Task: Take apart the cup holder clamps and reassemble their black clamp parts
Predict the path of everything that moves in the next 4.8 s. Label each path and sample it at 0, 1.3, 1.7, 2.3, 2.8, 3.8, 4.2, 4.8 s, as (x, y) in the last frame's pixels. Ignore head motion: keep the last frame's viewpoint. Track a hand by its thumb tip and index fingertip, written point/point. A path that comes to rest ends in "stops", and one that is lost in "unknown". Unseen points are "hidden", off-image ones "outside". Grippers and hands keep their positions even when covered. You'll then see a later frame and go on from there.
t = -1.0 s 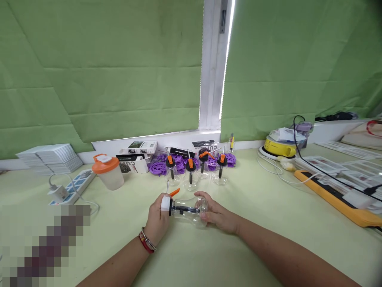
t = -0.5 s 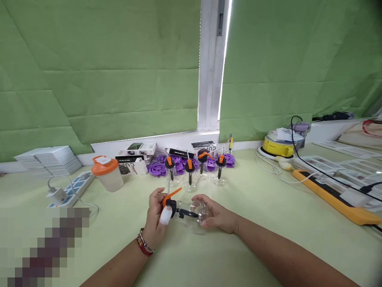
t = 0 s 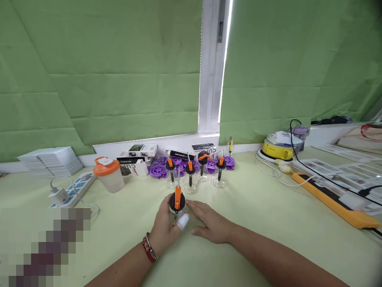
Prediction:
clear plastic oil-can bottle: (177, 216) (158, 189) (158, 189) (157, 194) (185, 248) (170, 248) (167, 248) (170, 240)
black pump cap with metal spout: (177, 202) (155, 174) (155, 174) (151, 185) (177, 209) (170, 211) (169, 211) (165, 209)
orange trigger lever: (178, 197) (155, 171) (155, 171) (148, 182) (185, 203) (182, 211) (180, 211) (177, 205)
black plastic pump tube: hidden (157, 187) (157, 187) (158, 193) (183, 242) (170, 240) (167, 241) (168, 234)
left hand: (184, 215)/(176, 194) (160, 202)/(148, 188) (159, 203)/(149, 190) (166, 194)/(159, 188) (178, 248)/(188, 229) (174, 203)/(176, 204) (173, 202)/(176, 204) (169, 198)/(172, 200)
right hand: (193, 235)/(186, 203) (201, 207)/(204, 190) (202, 207)/(205, 191) (199, 210)/(197, 201) (199, 189)/(200, 198) (194, 200)/(196, 199) (194, 197)/(197, 205) (198, 206)/(195, 208)

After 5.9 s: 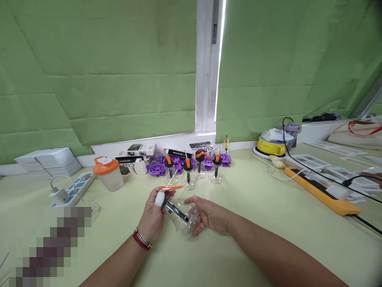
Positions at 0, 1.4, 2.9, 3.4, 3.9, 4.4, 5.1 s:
clear plastic oil-can bottle: (184, 217) (186, 203) (240, 181) stops
black pump cap with metal spout: (165, 202) (165, 202) (162, 203) (168, 209) (177, 207) stops
orange trigger lever: (175, 188) (166, 187) (164, 186) (172, 190) (180, 231) (184, 227) (183, 224)
black plastic pump tube: (180, 214) (185, 202) (180, 198) (181, 211) (192, 208) (192, 207) (188, 205)
thin metal rod: hidden hidden hidden (175, 212) (186, 205) (185, 206) hidden
left hand: (164, 190)/(166, 188) (161, 192)/(162, 201) (162, 190)/(161, 200) (165, 195)/(169, 204) (181, 215)/(177, 193) (183, 210)/(183, 215) (180, 207)/(178, 215)
right hand: (192, 198)/(186, 206) (196, 195)/(190, 185) (236, 188)/(252, 174) (187, 211)/(179, 206) (194, 207)/(195, 218) (195, 209)/(191, 204) (191, 207)/(187, 205)

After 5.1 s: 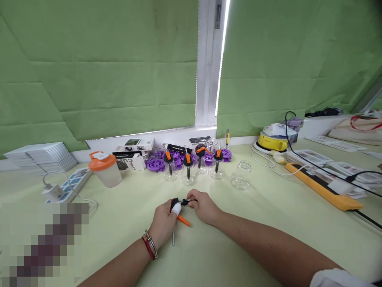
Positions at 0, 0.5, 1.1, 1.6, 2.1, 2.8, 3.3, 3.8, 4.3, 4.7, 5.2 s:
black pump cap with metal spout: (175, 203) (175, 202) (175, 202) (174, 202) (173, 199) (169, 200) stops
orange trigger lever: (183, 220) (183, 219) (183, 219) (182, 218) (176, 217) (177, 213) (162, 207) stops
black plastic pump tube: (188, 201) (188, 201) (188, 201) (188, 200) (196, 200) (205, 197) (206, 195) stops
small metal spring: hidden hidden hidden hidden hidden (198, 202) (196, 204) (194, 205) (203, 189) (207, 186) (209, 184)
left hand: (180, 204)/(178, 212) (180, 203)/(178, 211) (179, 203)/(177, 212) (179, 203)/(178, 211) (177, 200)/(175, 202) (184, 208)/(183, 195) (197, 222)/(200, 214) (195, 222)/(199, 213) stops
right hand: (191, 203)/(187, 201) (191, 203)/(188, 201) (191, 203)/(188, 201) (191, 203)/(188, 201) (198, 203)/(196, 202) (205, 195)/(207, 197) (208, 194)/(208, 195) (196, 205)/(192, 207) (207, 189)/(199, 183) (206, 188)/(200, 185) (206, 189)/(203, 183)

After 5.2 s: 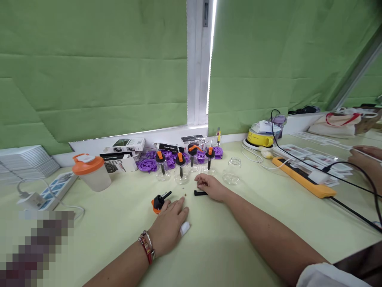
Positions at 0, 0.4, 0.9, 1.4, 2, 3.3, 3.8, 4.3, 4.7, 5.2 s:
black pump cap with metal spout: (159, 202) (159, 202) (159, 202) (159, 202) (159, 202) (163, 202) (174, 204) (179, 217) (177, 218) (162, 199)
orange trigger lever: (155, 208) (155, 208) (155, 208) (155, 208) (155, 208) (172, 218) (167, 209) (169, 217) (167, 216) (147, 214)
thin metal rod: hidden hidden hidden hidden hidden hidden (182, 205) (182, 200) (181, 196) (181, 191)
left hand: (187, 223)/(190, 213) (187, 223)/(190, 214) (187, 223)/(190, 213) (187, 223)/(191, 213) (186, 224)/(191, 214) (168, 204)/(166, 196) (173, 208)/(177, 201) (176, 224)/(184, 219) (178, 225)/(185, 220) (162, 203)/(167, 194)
right hand: (199, 187)/(195, 182) (202, 179)/(200, 173) (206, 184)/(203, 182) (197, 194)/(194, 186) (200, 195)/(194, 191) (184, 200)/(177, 196) (181, 203)/(177, 192) (180, 206)/(176, 207) (183, 211)/(183, 214) (189, 186)/(189, 192)

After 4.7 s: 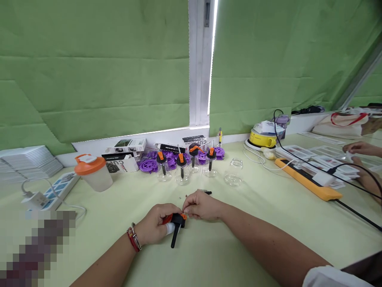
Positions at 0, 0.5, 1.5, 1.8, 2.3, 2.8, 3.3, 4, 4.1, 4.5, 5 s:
black pump cap with metal spout: (178, 220) (162, 200) (170, 191) (182, 171) (176, 178) (149, 178) (131, 194) (126, 199) stops
orange trigger lever: (168, 218) (147, 216) (165, 209) (141, 190) (154, 210) (149, 212) stops
thin metal rod: (182, 197) (182, 192) (160, 201) (153, 203) (153, 203) (182, 186) (183, 187) (175, 189) (173, 191) (170, 202) (170, 202)
left hand: (178, 226)/(186, 222) (162, 204)/(168, 195) (172, 199)/(172, 190) (144, 192)/(145, 193) (155, 200)/(154, 199) (148, 190)/(145, 173) (129, 200)/(128, 194) (138, 199)/(140, 197) (145, 196)/(148, 191) (160, 201)/(163, 192) (155, 197)/(161, 183)
right hand: (184, 212)/(184, 215) (190, 187)/(190, 193) (176, 192)/(173, 193) (188, 176)/(188, 171) (184, 180)/(183, 181) (187, 178)/(183, 181) (194, 190)/(192, 192) (185, 193)/(183, 193) (181, 196)/(180, 196) (181, 189)/(183, 193) (228, 173)/(238, 166)

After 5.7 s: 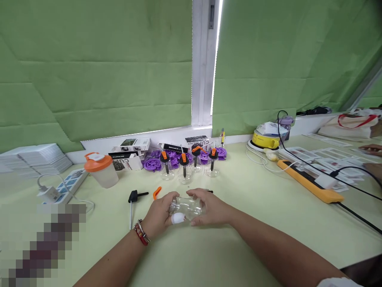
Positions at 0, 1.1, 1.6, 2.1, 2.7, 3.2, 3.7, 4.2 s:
clear plastic oil-can bottle: (187, 209) (241, 162) stops
clear plastic oil-can bottle: (167, 171) hidden (186, 217) (187, 217) (188, 211) (186, 215) (236, 186) (239, 187)
black pump head with orange trigger: (165, 157) (158, 156) (160, 217) (164, 214) (163, 211) (163, 212) (155, 207) (159, 209)
left hand: (183, 215)/(181, 198) (161, 160)/(161, 151) (163, 217)/(165, 211) (162, 206)/(161, 199) (162, 207)/(159, 197) (163, 206)/(160, 197) (154, 196)/(151, 191) (160, 200)/(157, 194)
right hand: (192, 227)/(187, 194) (237, 169)/(249, 159) (189, 209)/(188, 205) (196, 204)/(188, 200) (199, 200)/(190, 201) (195, 213)/(189, 202) (234, 199)/(240, 184) (231, 194)/(248, 174)

